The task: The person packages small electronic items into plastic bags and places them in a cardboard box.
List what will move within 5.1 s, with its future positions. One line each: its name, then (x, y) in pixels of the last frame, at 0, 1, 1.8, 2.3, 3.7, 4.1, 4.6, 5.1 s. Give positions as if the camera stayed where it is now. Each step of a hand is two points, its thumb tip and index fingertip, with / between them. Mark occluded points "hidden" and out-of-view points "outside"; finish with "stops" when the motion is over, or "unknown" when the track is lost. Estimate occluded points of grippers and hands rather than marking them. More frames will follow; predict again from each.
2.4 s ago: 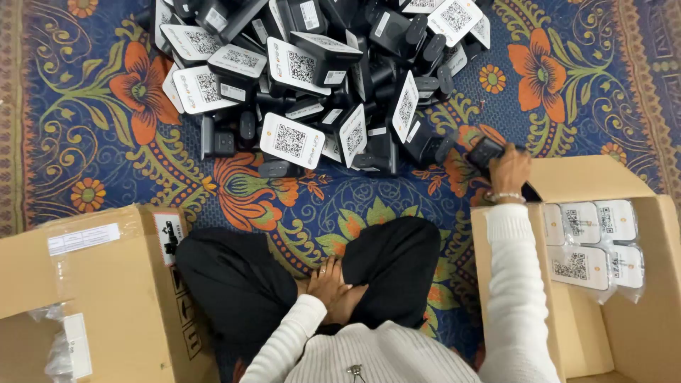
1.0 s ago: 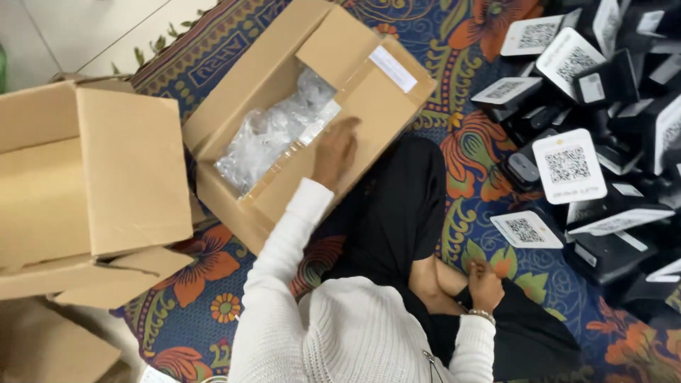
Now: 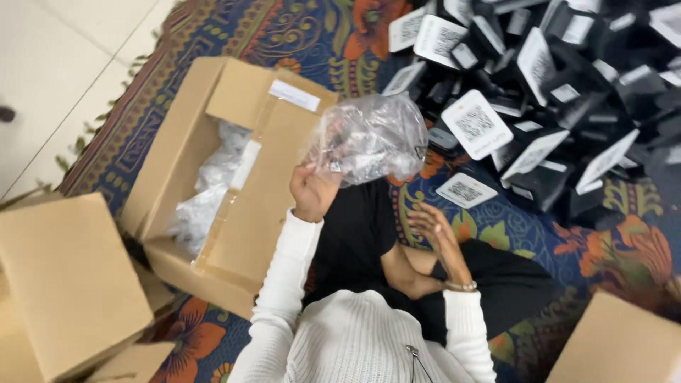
clear plastic bag: (368, 138) (418, 203) (430, 207) (455, 227) (463, 268) (460, 268) (486, 239) (492, 229)
left hand: (309, 164)/(330, 128) (373, 184)/(393, 187) (339, 171)/(340, 164) (473, 216)/(478, 205) (443, 205)/(440, 203) (434, 200)/(431, 202) (500, 216)/(508, 196) (478, 180)/(476, 178)
right hand: (437, 224)/(421, 204) (458, 241)/(484, 216) (494, 230)/(522, 213) (532, 245)/(569, 230) (535, 242)/(531, 246) (538, 248)/(534, 251) (517, 232)/(516, 235) (556, 257)/(563, 248)

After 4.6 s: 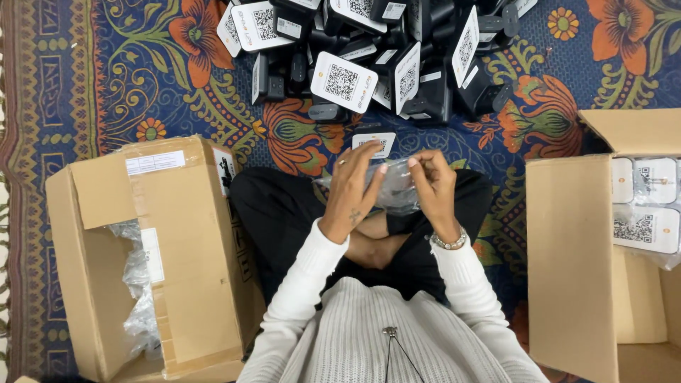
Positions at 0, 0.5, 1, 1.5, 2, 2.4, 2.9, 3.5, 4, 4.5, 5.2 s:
clear plastic bag: (387, 186) (383, 177) (377, 170) (418, 192) (436, 183) (439, 184) (436, 188) (438, 189) (442, 203) (433, 209) (411, 204)
left hand: (377, 164)/(372, 142) (341, 142)/(341, 140) (308, 139)/(312, 139) (337, 157)/(340, 155) (382, 164)/(380, 142) (377, 182)/(360, 157) (371, 202)/(371, 206) (364, 196)/(363, 201) (367, 207)/(363, 206) (374, 223)/(369, 214) (354, 185)/(356, 190)
right hand: (414, 159)/(417, 161) (463, 157)/(464, 146) (442, 160)/(446, 157) (509, 175)/(522, 176) (502, 181)/(503, 182) (483, 215)/(488, 211) (481, 217)/(487, 214) (492, 231)/(497, 227) (478, 258)/(479, 246) (474, 207)/(473, 210) (471, 198)/(467, 202)

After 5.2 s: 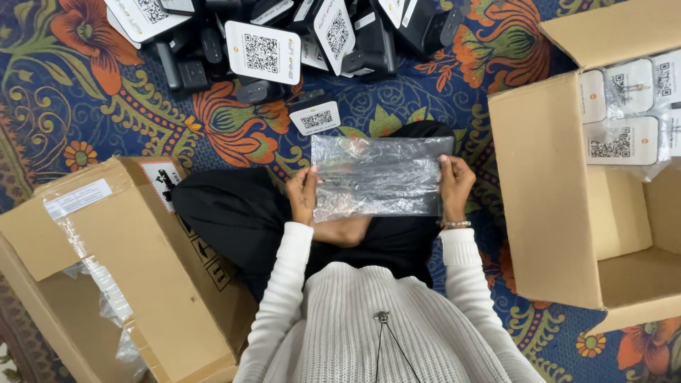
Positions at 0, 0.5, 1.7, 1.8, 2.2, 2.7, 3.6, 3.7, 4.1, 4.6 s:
black payment speaker with white QR face: (314, 115) (314, 115) (314, 115) (314, 115) (323, 126) (401, 121) (371, 162) (373, 172) (336, 171) (332, 174)
clear plastic bag: (380, 177) (335, 164) (266, 136) (267, 138) (262, 150) (283, 143) (290, 163) (302, 164) (321, 155) (349, 167)
left hand: (315, 169)/(319, 173) (255, 179)/(262, 183) (294, 166)/(292, 164) (282, 162)/(276, 150) (281, 162)/(279, 158) (295, 167)/(289, 130) (324, 195)/(316, 150) (329, 198)/(320, 153) (359, 200)/(362, 164) (375, 214)/(380, 176)
right hand: (441, 158)/(438, 162) (411, 121)/(408, 125) (301, 137)/(295, 135) (305, 135)/(295, 129) (320, 120)/(316, 92) (428, 111)/(421, 110) (402, 145)/(398, 134) (398, 156)/(401, 142) (378, 183)/(387, 159) (378, 178)/(385, 160)

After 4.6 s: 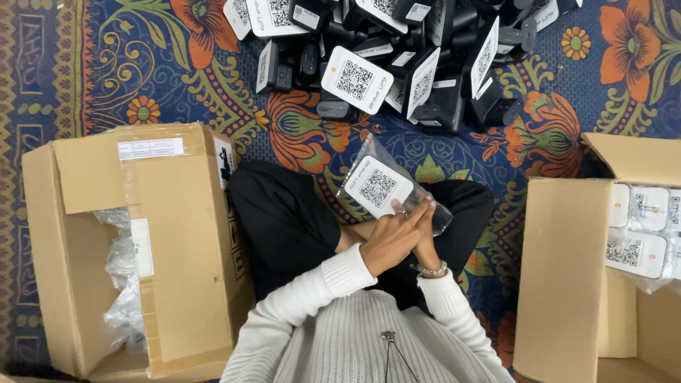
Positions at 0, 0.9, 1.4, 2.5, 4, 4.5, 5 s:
black payment speaker with white QR face: (380, 187) (380, 179) (367, 171) (384, 175) (383, 160) (382, 161) (368, 166)
clear plastic bag: (389, 187) (391, 187) (376, 177) (384, 171) (384, 162) (382, 162) (368, 166)
left hand: (409, 234)/(427, 200) (408, 230)/(413, 217) (392, 225)/(397, 205) (346, 178)/(344, 181) (356, 159)/(370, 126) (354, 171)/(370, 140) (357, 189)/(357, 171)
right hand: (408, 207)/(416, 193) (387, 207)/(388, 187) (389, 200)/(394, 181) (426, 167)/(433, 158) (405, 155)/(407, 143) (390, 175)/(398, 136) (379, 176)/(372, 143)

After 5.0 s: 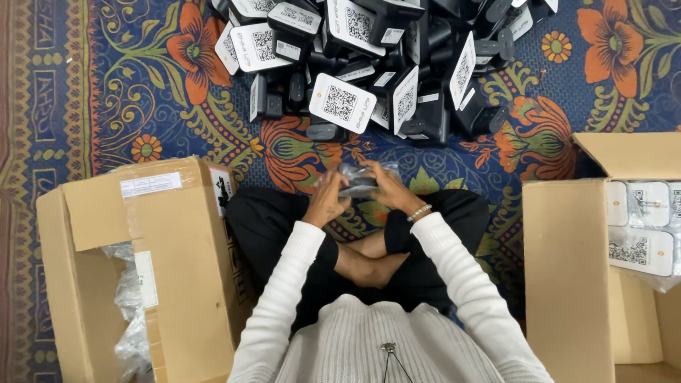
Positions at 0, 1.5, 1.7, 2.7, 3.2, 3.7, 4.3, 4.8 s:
black payment speaker with white QR face: (361, 181) (610, 264) (662, 313) (586, 256) (578, 251) (628, 250) stops
clear plastic bag: (361, 181) (604, 257) (662, 312) (585, 256) (577, 251) (628, 252) stops
black payment speaker with white QR face: (463, 70) (463, 70) (463, 70) (463, 70) (463, 70) (463, 70) (479, 55) (500, 97)
left hand: (353, 205)/(352, 187) (475, 252)/(485, 223) (436, 279)/(456, 258) (433, 280)/(453, 260) (436, 281)/(457, 260) (406, 249)/(409, 219) (399, 246)/(391, 215) (398, 245)/(387, 215)
right hand: (373, 190)/(363, 159) (606, 278)/(634, 278) (653, 322)/outside (574, 262)/(593, 261) (562, 263)/(575, 257) (620, 190)/(651, 191) (443, 84)/(482, 52) (507, 96)/(549, 85)

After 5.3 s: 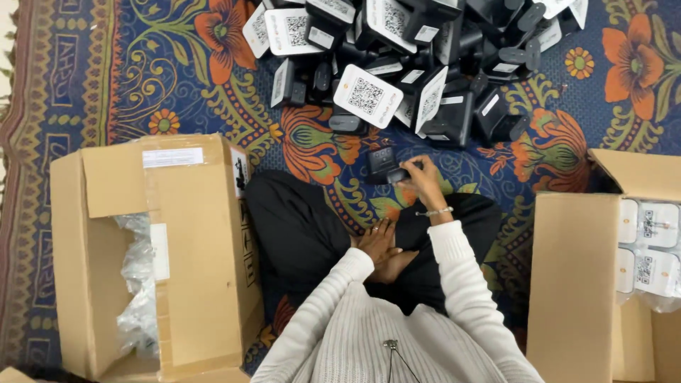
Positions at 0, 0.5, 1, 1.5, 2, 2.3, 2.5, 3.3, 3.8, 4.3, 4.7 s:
clear plastic bag: hidden hidden hidden (110, 282) (242, 201) (372, 209) (377, 217) (392, 250) (390, 256) (390, 251) (383, 229)
left hand: (401, 250)/(392, 222) (362, 233)/(365, 216) (146, 297)/(119, 288) (108, 290)/(91, 288) (221, 209)/(221, 193) (341, 206)/(344, 197) (331, 215)/(337, 209) (404, 203)/(407, 184) (402, 204)/(404, 194) (396, 194)/(397, 188) (355, 163)/(354, 164)
right hand: (406, 161)/(411, 159) (442, 157)/(449, 151) (403, 201)/(407, 194) (403, 199)/(408, 195) (367, 212)/(362, 203) (402, 190)/(406, 173) (437, 193)/(445, 174) (438, 195)/(436, 190) (440, 196)/(437, 191) (432, 200)/(429, 193) (436, 189)/(418, 184)

